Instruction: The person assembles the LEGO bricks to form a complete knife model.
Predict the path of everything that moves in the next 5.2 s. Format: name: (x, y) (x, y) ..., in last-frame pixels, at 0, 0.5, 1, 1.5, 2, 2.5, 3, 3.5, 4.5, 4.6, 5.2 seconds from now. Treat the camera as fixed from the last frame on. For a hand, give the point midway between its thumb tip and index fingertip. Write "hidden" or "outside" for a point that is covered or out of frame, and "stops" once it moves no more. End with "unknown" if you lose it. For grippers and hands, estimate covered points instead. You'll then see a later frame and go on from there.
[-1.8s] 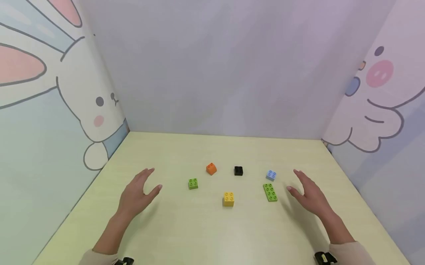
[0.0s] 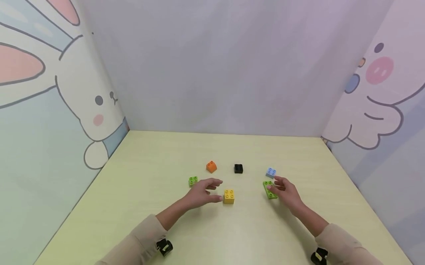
yellow square brick: (229, 197) (229, 197) (229, 196) (228, 196) (229, 192) stops
long green plate brick: (270, 190) (270, 190) (270, 189) (269, 189) (268, 183) (262, 177) (253, 174) (240, 178) (231, 183) stops
right hand: (274, 184) (273, 186) (271, 192) (271, 194) (271, 187) (265, 181) (256, 179) (244, 182) (235, 185) stops

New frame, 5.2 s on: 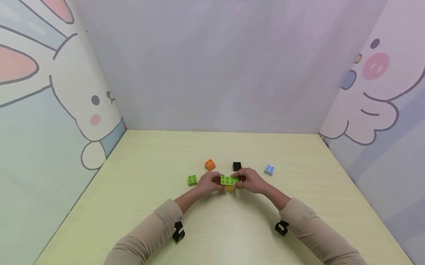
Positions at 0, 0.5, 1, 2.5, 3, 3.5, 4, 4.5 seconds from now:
left hand: (227, 186) (227, 187) (227, 187) (225, 185) (225, 185) (218, 181) (204, 176) (192, 175)

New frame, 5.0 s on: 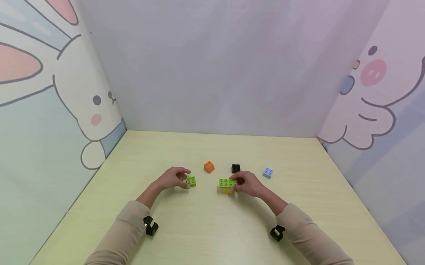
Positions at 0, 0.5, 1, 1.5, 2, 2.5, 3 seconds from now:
small green square brick: (191, 181) (191, 181) (191, 176) (198, 173) (209, 174) (219, 176) (225, 178)
left hand: (189, 182) (189, 184) (188, 179) (196, 176) (207, 177) (216, 179) (223, 180)

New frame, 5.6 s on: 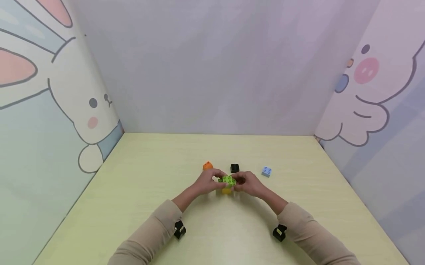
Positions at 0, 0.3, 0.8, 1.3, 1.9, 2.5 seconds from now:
left hand: (228, 184) (228, 184) (228, 184) (228, 184) (225, 180) (211, 176)

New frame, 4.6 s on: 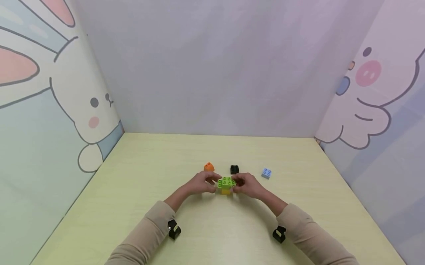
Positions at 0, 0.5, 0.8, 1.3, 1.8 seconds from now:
right hand: (231, 188) (232, 187) (234, 185) (241, 176) (239, 169)

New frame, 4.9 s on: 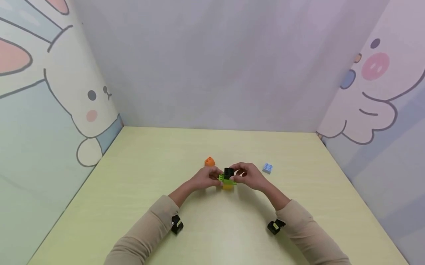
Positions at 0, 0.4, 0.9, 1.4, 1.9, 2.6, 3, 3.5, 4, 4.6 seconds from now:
right hand: (231, 176) (231, 176) (230, 177) (230, 178) (230, 178) (243, 174) (256, 172) (265, 167) (272, 165) (273, 167)

